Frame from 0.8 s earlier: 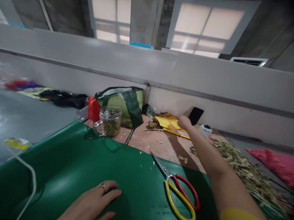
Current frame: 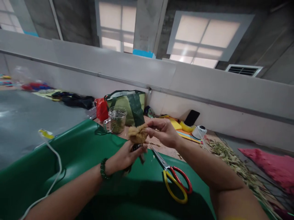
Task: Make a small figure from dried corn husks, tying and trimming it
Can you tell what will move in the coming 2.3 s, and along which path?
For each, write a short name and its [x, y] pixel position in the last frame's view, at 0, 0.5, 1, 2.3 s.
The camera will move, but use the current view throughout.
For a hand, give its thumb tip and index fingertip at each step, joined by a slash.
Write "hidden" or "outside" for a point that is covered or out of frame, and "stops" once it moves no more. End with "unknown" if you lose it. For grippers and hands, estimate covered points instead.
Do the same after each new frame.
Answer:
bunch of keys with brown plush charm: [137, 141] [144, 156] [139, 155] [145, 190]
left hand: [148, 146]/[146, 141] [143, 145]/[149, 144] [141, 141]/[146, 145] [163, 190]/[152, 182]
right hand: [145, 128]/[143, 128] [160, 136]/[155, 130] [159, 122]/[161, 122] [210, 189]/[200, 181]

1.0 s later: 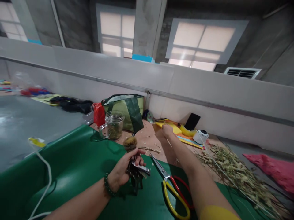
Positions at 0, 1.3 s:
bunch of keys with brown plush charm: [136, 165] [141, 210]
yellow sheet: [171, 127] outside
left hand: [139, 148]/[144, 153] [161, 209]/[150, 198]
right hand: [159, 126]/[161, 126] [216, 208]/[205, 196]

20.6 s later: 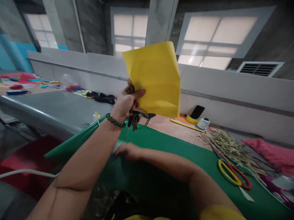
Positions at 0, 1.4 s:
yellow sheet: [155, 78] [180, 126]
left hand: [145, 90]/[139, 91] [187, 139]/[184, 137]

